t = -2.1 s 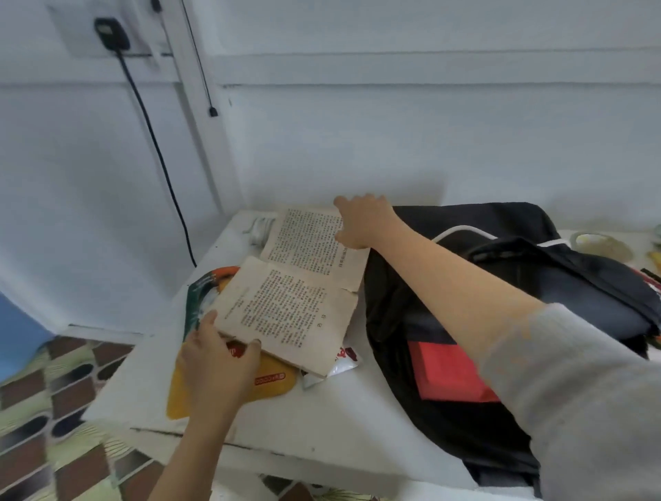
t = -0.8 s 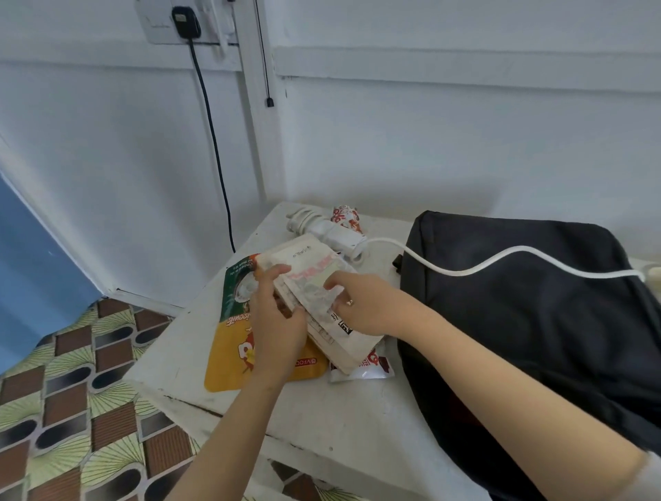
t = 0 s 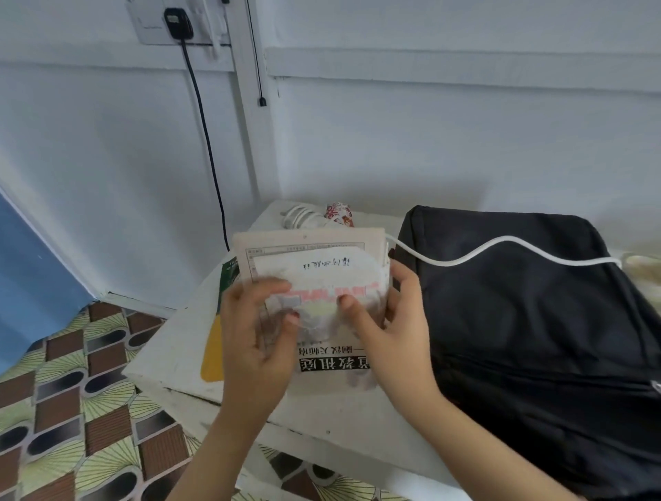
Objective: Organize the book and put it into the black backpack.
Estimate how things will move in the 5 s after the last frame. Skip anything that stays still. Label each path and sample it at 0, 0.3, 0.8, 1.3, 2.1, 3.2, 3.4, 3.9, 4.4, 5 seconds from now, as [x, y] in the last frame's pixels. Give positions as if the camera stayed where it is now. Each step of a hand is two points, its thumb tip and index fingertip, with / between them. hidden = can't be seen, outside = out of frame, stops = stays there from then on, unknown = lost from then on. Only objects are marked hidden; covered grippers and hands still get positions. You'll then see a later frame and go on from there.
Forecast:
cream paperback book: [315, 305] [338, 315] [351, 326] [353, 328] [373, 301] outside outside outside outside [604, 399]
black backpack: [532, 341] [532, 341] [532, 341] [532, 341] [532, 341] [532, 341] [551, 349] [531, 350] [522, 343] [522, 340]
left hand: [292, 312]/[291, 286] [298, 316]/[302, 306] [335, 330]/[293, 283] [331, 330]/[286, 293] [342, 259]/[345, 201] [528, 343]/[571, 353] [526, 337]/[555, 329] [519, 255]/[538, 231] [496, 348]/[568, 343] [535, 259]/[597, 254]
right hand: [341, 297]/[375, 260] [371, 306]/[407, 258] [373, 309]/[387, 266] [372, 325]/[440, 274] [424, 278]/[405, 280] outside outside outside outside outside

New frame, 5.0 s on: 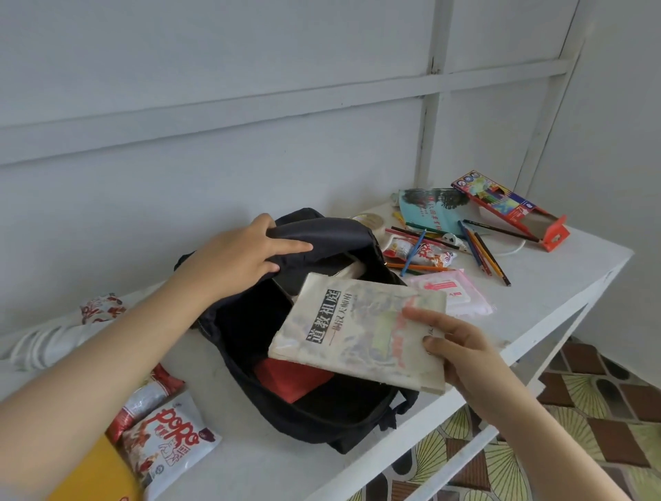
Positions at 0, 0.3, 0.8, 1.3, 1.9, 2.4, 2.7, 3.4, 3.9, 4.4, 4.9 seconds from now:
cream paperback book: [362, 331] [326, 292] [317, 277] [318, 274] [322, 277] hidden hidden hidden hidden hidden hidden
teal paperback book: [434, 210] [434, 210] [434, 210] [434, 210] [434, 210] [434, 210] [434, 210] [427, 213] [424, 194] [418, 162] [449, 183]
left hand: [280, 260]/[310, 237] [280, 256]/[309, 232] [278, 261]/[309, 235] [276, 264]/[305, 237] [279, 273]/[309, 246] [383, 220]/[392, 219] [387, 247]/[382, 231] [383, 250]/[373, 253] [380, 254]/[371, 250] [393, 217]/[355, 182] [426, 194]/[416, 174]
right hand: [420, 340]/[400, 317] [364, 299]/[353, 278] [313, 299]/[327, 267] [318, 288]/[323, 265] [323, 304]/[318, 278] [435, 277]/[425, 284] [447, 237]/[439, 241] [428, 202]/[412, 178] [426, 175]/[414, 147] [438, 148]/[457, 115] [474, 171]/[484, 142]

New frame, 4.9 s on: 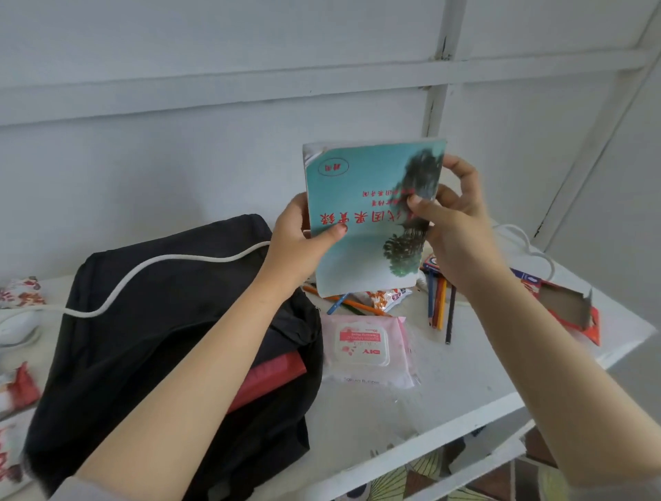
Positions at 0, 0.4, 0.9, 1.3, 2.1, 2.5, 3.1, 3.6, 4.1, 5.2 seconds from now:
teal paperback book: [372, 215] [398, 267] [395, 284] [377, 280] [291, 380] [275, 394] [239, 426] [196, 457] [163, 384] [210, 297]
black backpack: [170, 351] [170, 351] [170, 351] [170, 351] [170, 351] [174, 363] [172, 358] [162, 362] [158, 367] [150, 369]
left hand: [342, 225]/[332, 197] [362, 271]/[339, 220] [357, 265]/[372, 210] [329, 324]/[326, 264] [150, 412]/[158, 348] [175, 385]/[182, 337] [169, 284]/[181, 261] [170, 339]/[191, 284] [152, 279]/[179, 242] [142, 277]/[170, 237]
right hand: [409, 203]/[432, 164] [434, 249]/[472, 190] [409, 231]/[385, 223] [419, 252]/[383, 250] [345, 423]/[359, 377] [317, 452]/[337, 399] [284, 485]/[306, 428] outside/[282, 437] [230, 404]/[232, 356] [208, 300]/[234, 275]

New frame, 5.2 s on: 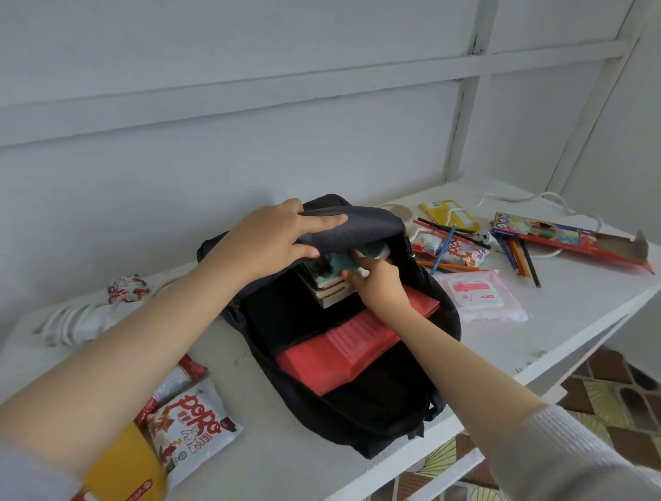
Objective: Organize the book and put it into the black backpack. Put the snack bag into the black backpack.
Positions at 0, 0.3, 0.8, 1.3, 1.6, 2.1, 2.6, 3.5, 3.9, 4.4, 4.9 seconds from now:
black backpack: [333, 320] [329, 322] [331, 319] [333, 323] [336, 319] [342, 324] [345, 323] [350, 319] [340, 315] stops
pink wet wipes pack: [479, 295] [479, 295] [479, 295] [482, 299] [462, 275] [325, 337] [284, 315] [275, 295] hidden hidden hidden
yellow pineapple biscuit pouch: [122, 470] [122, 470] [122, 470] [122, 470] [122, 470] [122, 470] [122, 470] [122, 470] [122, 470] outside outside
left hand: [320, 242]/[346, 205] [320, 251]/[343, 210] [325, 257]/[347, 218] [324, 260]/[347, 223] [311, 274]/[333, 236] [285, 272]/[311, 231] [287, 266]/[311, 223] [284, 265]/[308, 224] [235, 307]/[247, 282] outside outside
right hand: [345, 267]/[354, 246] [408, 267]/[401, 259] [473, 329]/[482, 275] [485, 312]/[498, 287] [487, 298]/[477, 270] [334, 358]/[342, 310] [286, 340]/[293, 293] [281, 313]/[277, 286] [219, 436]/[246, 447] outside/[82, 464] [112, 459]/[110, 401]

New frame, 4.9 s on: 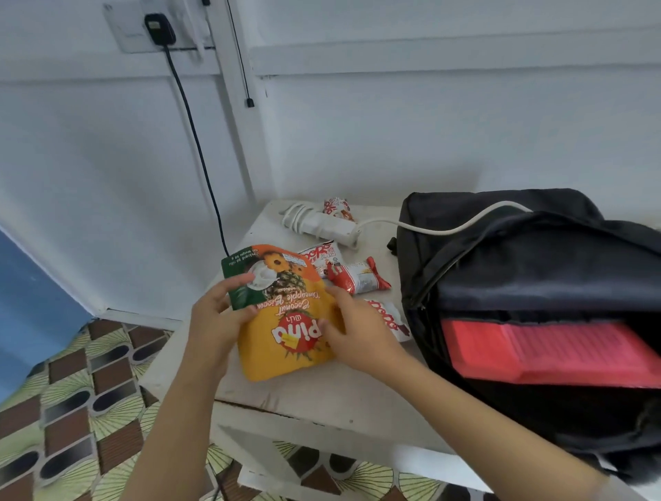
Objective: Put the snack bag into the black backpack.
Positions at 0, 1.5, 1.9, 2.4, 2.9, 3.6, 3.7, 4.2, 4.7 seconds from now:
black backpack: [537, 315] [537, 315] [511, 314] [497, 304] [489, 299] [525, 306] [528, 307] [549, 311] [546, 314]
yellow pineapple biscuit pouch: [284, 310] [646, 272] outside outside outside [625, 348] [611, 334] [508, 258] [498, 260]
left hand: [259, 307]/[252, 273] [600, 368]/[562, 269] [505, 329]/[541, 285] [493, 227]/[513, 211] [471, 291]/[515, 244] [511, 217]/[560, 189] [511, 210]/[561, 185] [519, 214]/[566, 184] [511, 220]/[559, 192]
right hand: [316, 314]/[323, 276] outside outside outside outside [627, 361]/outside [601, 337]/outside [481, 252]/[525, 238] [463, 270]/[500, 240]

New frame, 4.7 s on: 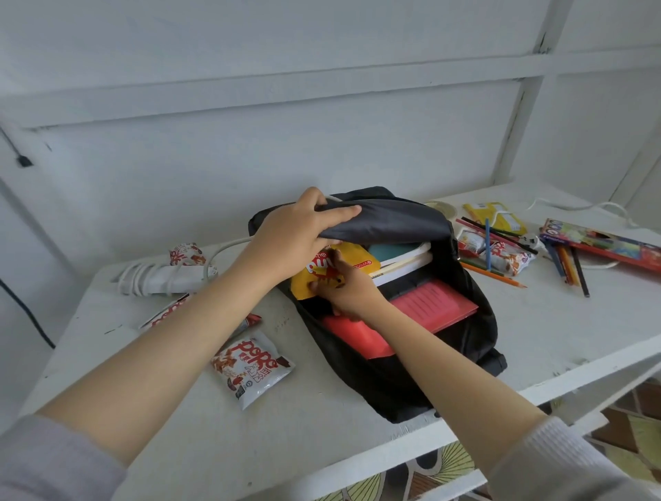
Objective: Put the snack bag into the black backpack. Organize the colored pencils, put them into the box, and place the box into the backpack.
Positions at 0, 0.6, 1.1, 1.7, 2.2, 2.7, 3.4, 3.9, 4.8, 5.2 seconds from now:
yellow pineapple biscuit pouch: [330, 267] [336, 263] hidden hidden [446, 237] [446, 237] hidden hidden hidden hidden
roll of clear tape: [442, 211] [442, 211] [442, 211] [439, 217] [460, 194] [444, 290] stops
red colored pencil box: [604, 244] [604, 244] [604, 244] [604, 244] [604, 244] [604, 244] [604, 244] [604, 244] [626, 252] [649, 252]
left hand: [330, 229]/[355, 198] [331, 241]/[350, 204] [372, 249]/[401, 225] [387, 254]/[396, 229] [393, 239]/[396, 218] [391, 229]/[415, 202] [391, 260]/[412, 228] [479, 273]/[496, 273] [580, 343]/[558, 306] [575, 331]/[557, 309]
right hand: [313, 282]/[336, 244] [327, 302]/[330, 271] [483, 231]/[473, 228] [449, 226]/[445, 219] [478, 207]/[480, 202] [473, 299]/[464, 283] [479, 302]/[470, 279] [568, 306]/[554, 290] [614, 270]/[610, 243] [644, 278]/[627, 230]

